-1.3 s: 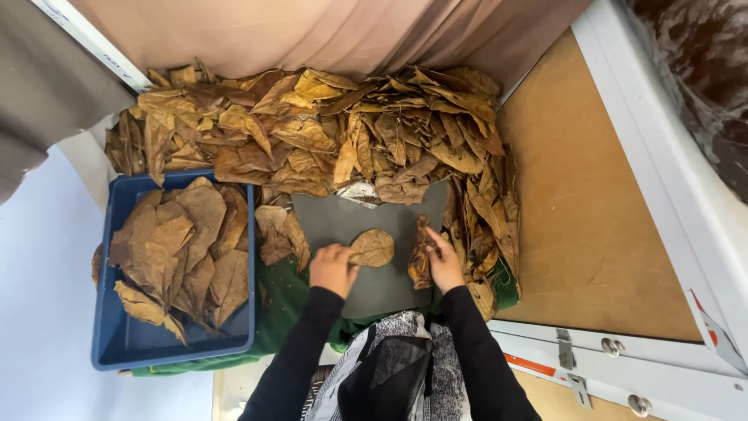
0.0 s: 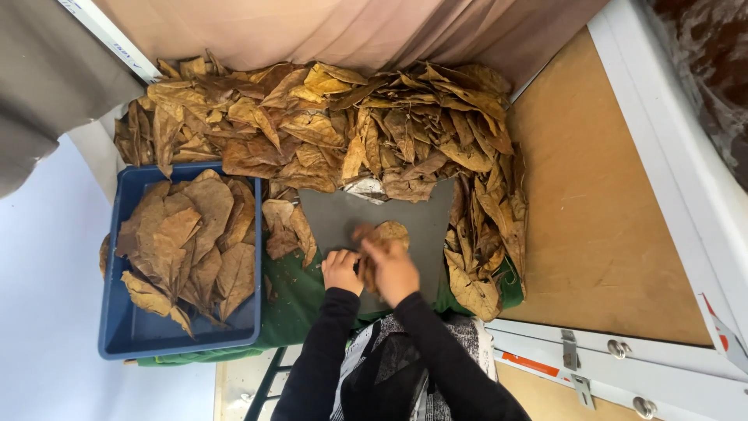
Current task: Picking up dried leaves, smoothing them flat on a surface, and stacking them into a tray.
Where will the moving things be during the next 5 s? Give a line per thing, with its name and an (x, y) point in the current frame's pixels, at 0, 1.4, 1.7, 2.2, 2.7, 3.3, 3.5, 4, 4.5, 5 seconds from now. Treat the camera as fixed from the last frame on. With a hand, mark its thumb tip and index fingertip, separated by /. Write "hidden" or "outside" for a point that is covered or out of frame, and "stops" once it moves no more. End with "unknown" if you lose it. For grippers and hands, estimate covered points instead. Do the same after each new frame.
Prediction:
small oval dried leaf: (393, 234) (387, 243) (383, 244) (382, 246) (378, 248) (388, 245) (389, 245) (379, 248) (392, 245) (386, 239)
crumpled brown wiping rag: (367, 255) (409, 239) (398, 239) (397, 244) (384, 241) (412, 243) (409, 234) (390, 247) (419, 244) (427, 244)
right hand: (383, 257)/(373, 238) (421, 251)/(410, 227) (405, 246)/(399, 222) (409, 255)/(396, 233) (395, 247)/(382, 228) (423, 248)/(414, 228) (417, 242)/(410, 219) (402, 260)/(389, 236) (428, 245)/(423, 224) (438, 243)/(433, 223)

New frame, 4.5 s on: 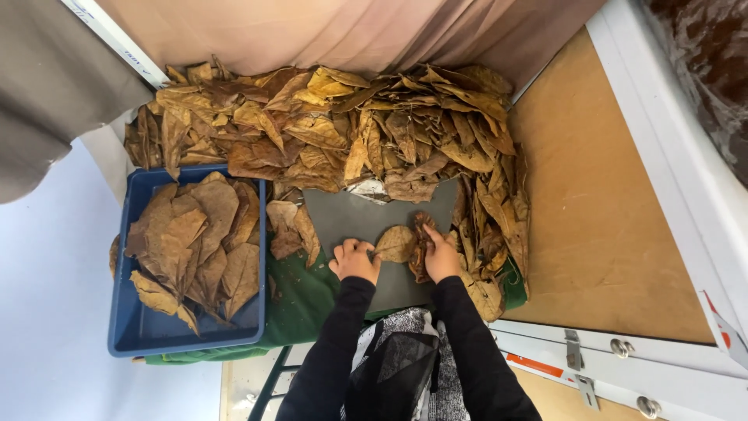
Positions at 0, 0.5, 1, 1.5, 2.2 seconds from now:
crumpled brown wiping rag: (422, 243) (429, 243) (393, 242) (409, 232) (412, 242)
right hand: (431, 243)/(426, 223) (440, 242)/(435, 222) (406, 253)/(390, 233) (419, 239)/(410, 216) (424, 247)/(415, 227)

